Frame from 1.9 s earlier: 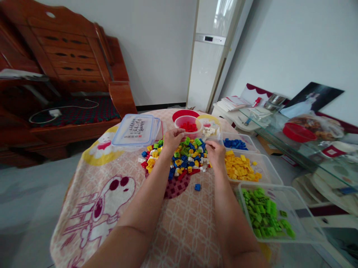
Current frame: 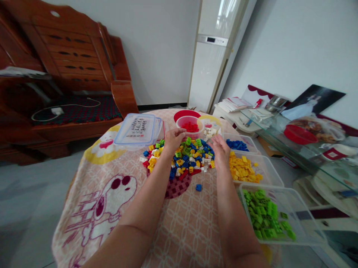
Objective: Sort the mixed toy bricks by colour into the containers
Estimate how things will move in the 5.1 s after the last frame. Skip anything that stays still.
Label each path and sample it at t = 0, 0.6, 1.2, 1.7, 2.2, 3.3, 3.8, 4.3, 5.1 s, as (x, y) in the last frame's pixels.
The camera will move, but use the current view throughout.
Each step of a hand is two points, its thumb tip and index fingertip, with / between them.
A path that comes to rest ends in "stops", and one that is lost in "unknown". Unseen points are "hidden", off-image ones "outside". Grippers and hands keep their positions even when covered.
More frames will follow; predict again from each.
white brick: hidden hidden hidden (205, 151) (213, 141) hidden hidden hidden hidden
right hand: (214, 141)/(216, 134) (207, 149)/(202, 141) (207, 152)/(201, 147) (207, 154)/(203, 150) (213, 142)/(213, 140) (205, 152)/(197, 144) (206, 151)/(200, 143) (211, 144)/(210, 135) (206, 155)/(199, 151)

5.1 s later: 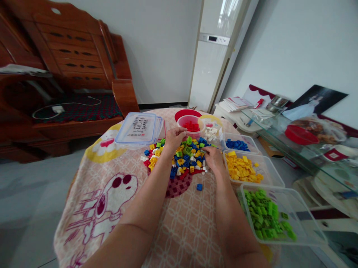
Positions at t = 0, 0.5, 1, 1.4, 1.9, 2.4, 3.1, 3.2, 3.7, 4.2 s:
white brick: hidden (206, 149) (216, 137) hidden hidden hidden hidden hidden hidden hidden
white brick: hidden hidden hidden hidden (199, 152) (212, 142) hidden hidden hidden hidden
white brick: hidden hidden hidden hidden hidden hidden hidden hidden (201, 156) (205, 147)
right hand: (206, 154)/(199, 150) (207, 151)/(204, 146) (215, 141)/(219, 139) (198, 150)/(197, 147) (202, 154)/(198, 153) (211, 144)/(210, 140) (217, 141)/(219, 136) (215, 142)/(215, 138) (200, 155)/(197, 157) (206, 146)/(204, 147)

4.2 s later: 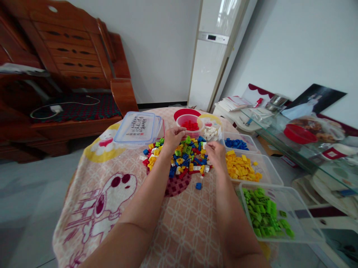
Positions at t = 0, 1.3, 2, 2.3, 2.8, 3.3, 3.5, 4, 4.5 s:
white brick: hidden hidden hidden (207, 155) (212, 141) hidden hidden hidden hidden
white brick: hidden hidden hidden hidden hidden hidden hidden (202, 152) (208, 148)
right hand: (205, 146)/(203, 147) (210, 154)/(206, 154) (212, 156)/(208, 155) (209, 157)/(207, 158) (212, 143)/(212, 140) (215, 140)/(217, 134) (214, 141)/(215, 136) (202, 152)/(200, 152) (207, 148)/(206, 146)

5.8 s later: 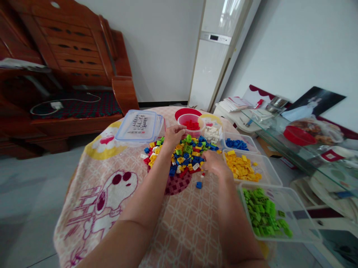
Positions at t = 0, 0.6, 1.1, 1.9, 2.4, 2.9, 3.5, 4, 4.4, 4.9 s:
white oblong brick: (205, 167) (203, 164) (203, 161) (206, 157) hidden hidden hidden hidden hidden hidden
white brick: hidden hidden hidden hidden hidden hidden (204, 153) (210, 142) hidden hidden
right hand: (204, 166)/(202, 162) (207, 155)/(204, 156) (202, 165)/(201, 168) (209, 158)/(204, 156) (217, 139)/(219, 133) (206, 153)/(203, 150) (203, 157)/(202, 153) (211, 141)/(211, 138) (207, 144)/(206, 142) (197, 168)/(197, 165)

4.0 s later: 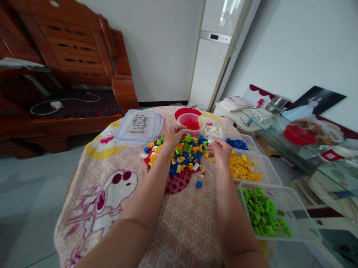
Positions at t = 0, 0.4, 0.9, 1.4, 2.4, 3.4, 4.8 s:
white rectangular brick: (196, 166) (196, 166) (197, 165) (207, 152) hidden hidden hidden
right hand: (210, 141)/(211, 138) (207, 143)/(206, 142) (197, 168)/(197, 164) (207, 153)/(205, 155) (203, 157)/(201, 159) (202, 154)/(201, 154) (196, 173)/(192, 172)

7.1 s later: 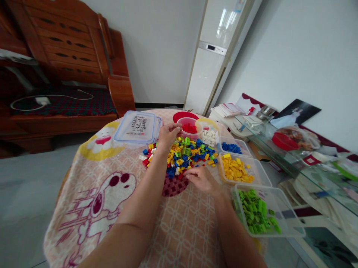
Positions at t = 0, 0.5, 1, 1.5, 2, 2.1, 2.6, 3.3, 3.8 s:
yellow brick: hidden hidden hidden hidden (216, 161) (216, 161) (216, 157) (217, 152) hidden
right hand: (188, 176)/(182, 176) (202, 153)/(197, 152) (201, 156)/(202, 160) (202, 159)/(202, 161) (226, 146)/(226, 141) (228, 147)/(229, 140) (210, 155)/(210, 157) (215, 150)/(210, 153) (211, 160)/(207, 159)

